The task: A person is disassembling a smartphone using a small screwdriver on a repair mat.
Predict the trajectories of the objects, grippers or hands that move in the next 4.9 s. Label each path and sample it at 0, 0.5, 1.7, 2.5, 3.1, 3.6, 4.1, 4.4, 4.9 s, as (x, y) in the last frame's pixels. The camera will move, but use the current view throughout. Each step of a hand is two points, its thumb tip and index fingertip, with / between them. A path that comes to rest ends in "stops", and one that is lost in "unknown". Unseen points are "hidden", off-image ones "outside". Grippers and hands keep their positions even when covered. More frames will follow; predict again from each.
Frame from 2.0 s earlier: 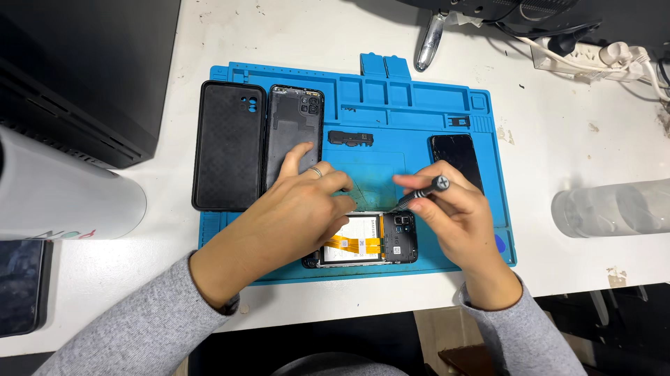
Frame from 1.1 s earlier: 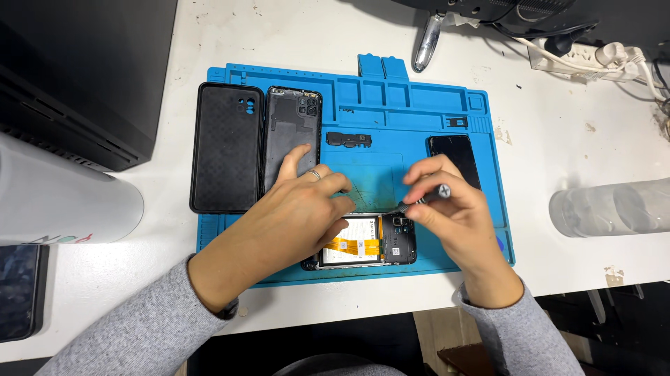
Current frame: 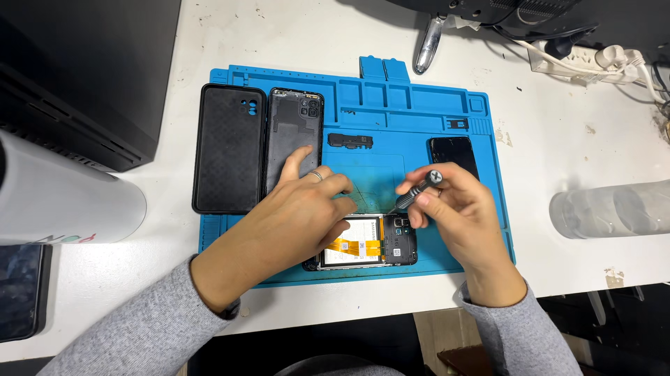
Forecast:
small dark precision screwdriver: (415, 192) (416, 193) (423, 187) (428, 195) (436, 183) (428, 189) (428, 199) (425, 194) (425, 193)
right hand: (415, 202)/(410, 177) (415, 198)/(418, 186) (412, 193)/(431, 181) (412, 204)/(416, 201) (428, 187)/(430, 179) (420, 192)/(422, 187) (427, 204)/(411, 200) (427, 200)/(410, 189) (429, 196)/(423, 181)

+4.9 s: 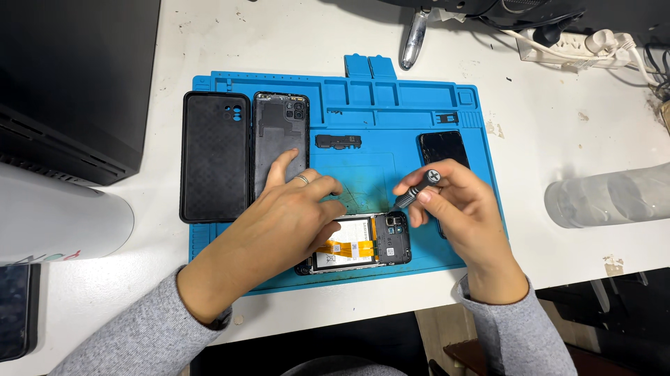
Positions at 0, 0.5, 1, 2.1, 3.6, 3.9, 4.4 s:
small dark precision screwdriver: (415, 191) (416, 192) (422, 198) (414, 183) (434, 181) (427, 185) (425, 185)
right hand: (419, 194)/(412, 179) (414, 197)/(412, 189) (405, 209)/(414, 197) (408, 198)/(416, 176) (422, 187)/(423, 171) (413, 189)/(416, 184) (412, 190)/(414, 184)

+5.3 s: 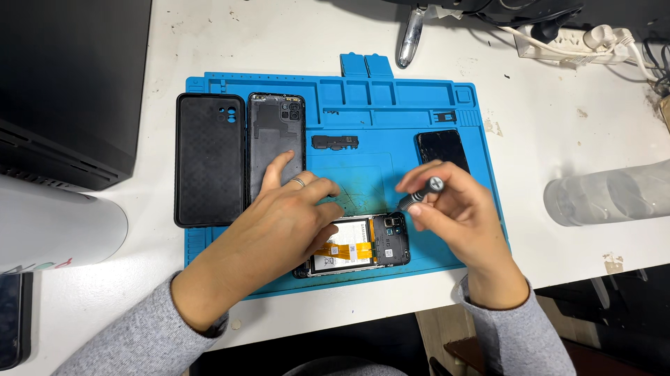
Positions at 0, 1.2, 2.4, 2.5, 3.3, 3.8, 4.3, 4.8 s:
small dark precision screwdriver: (418, 195) (420, 188) (416, 187) (418, 189) (426, 192) (424, 188) (430, 187) (465, 167)
left hand: (330, 225)/(330, 224) (331, 227)/(329, 225) (331, 228)/(331, 223) (330, 228)/(329, 225) (329, 226)/(329, 225) (330, 227)/(330, 224) (331, 227)/(330, 226) (367, 225)/(373, 217)
right hand: (412, 204)/(414, 192) (425, 188)/(412, 179) (411, 201)/(409, 182) (419, 195)/(419, 182) (407, 200)/(402, 190) (411, 198)/(406, 186) (422, 195)/(418, 172) (460, 171)/(470, 145)

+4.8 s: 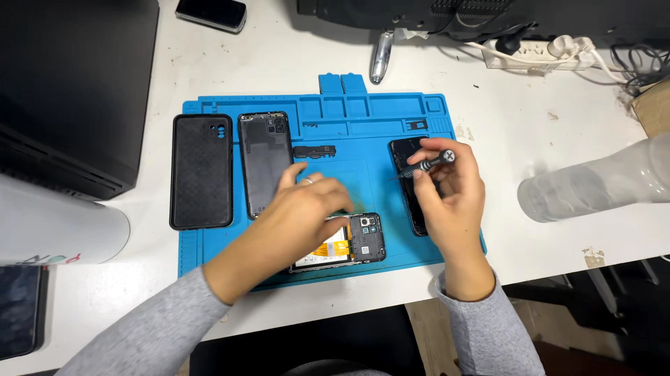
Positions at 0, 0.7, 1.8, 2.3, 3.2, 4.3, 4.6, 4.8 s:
small dark precision screwdriver: (424, 165) (423, 168) (420, 170) (398, 182) (387, 190) (406, 178) (403, 185) (402, 186)
left hand: (344, 223)/(349, 215) (355, 225)/(359, 220) (355, 224)/(357, 219) (329, 232)/(332, 230) (333, 241)/(346, 234) (337, 241)/(338, 239) (337, 242)/(345, 232) (339, 245)/(347, 232)
right hand: (420, 169)/(425, 145) (419, 174)/(425, 148) (414, 175)/(422, 148) (393, 188)/(400, 173) (375, 199)/(384, 186) (400, 184)/(404, 169) (391, 189)/(410, 181) (387, 189)/(402, 184)

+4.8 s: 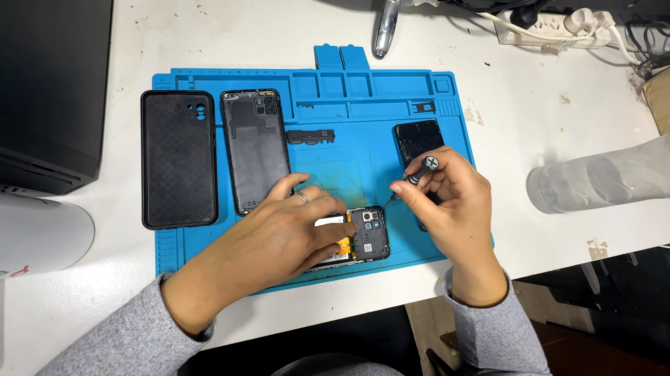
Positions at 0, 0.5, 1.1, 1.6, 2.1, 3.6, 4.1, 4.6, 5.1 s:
small dark precision screwdriver: (412, 180) (411, 179) (408, 180) (405, 194) (409, 181) (410, 184) (420, 185) stops
right hand: (395, 182)/(413, 177) (394, 183)/(414, 177) (399, 192)/(411, 183) (399, 202)/(388, 197) (407, 188)/(401, 177) (404, 190)/(406, 181) (398, 194)/(408, 187) (399, 198)/(397, 187) (404, 189)/(406, 185)

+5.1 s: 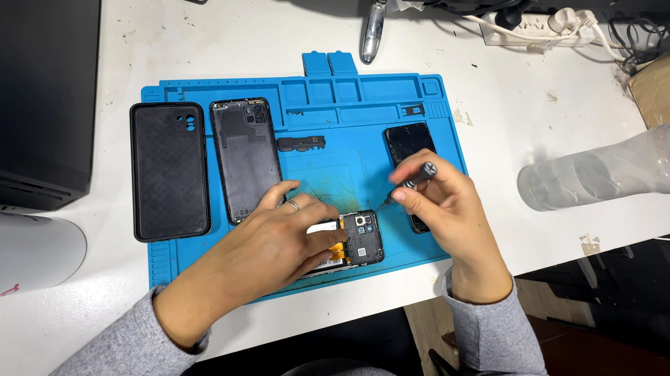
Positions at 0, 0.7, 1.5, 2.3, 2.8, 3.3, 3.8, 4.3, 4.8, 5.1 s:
small dark precision screwdriver: (408, 185) (417, 174) (444, 173) (447, 168) (455, 164) (452, 163) (458, 162) (445, 160) (430, 212) (431, 214)
left hand: (333, 251)/(341, 237) (335, 250)/(344, 239) (370, 221)/(367, 220) (369, 215)/(369, 217) (367, 198)/(370, 195) (361, 192)/(362, 195) (307, 112)/(310, 117) (322, 172)/(322, 167) (321, 255)/(319, 221) (320, 261)/(315, 228)
right hand: (394, 192)/(395, 187) (416, 175)/(421, 168) (440, 165)/(447, 160) (446, 161)/(452, 156) (455, 156)/(462, 153) (452, 159)/(462, 153) (461, 152)/(467, 149) (444, 163)/(454, 148) (415, 217)/(423, 203) (413, 218)/(422, 205)

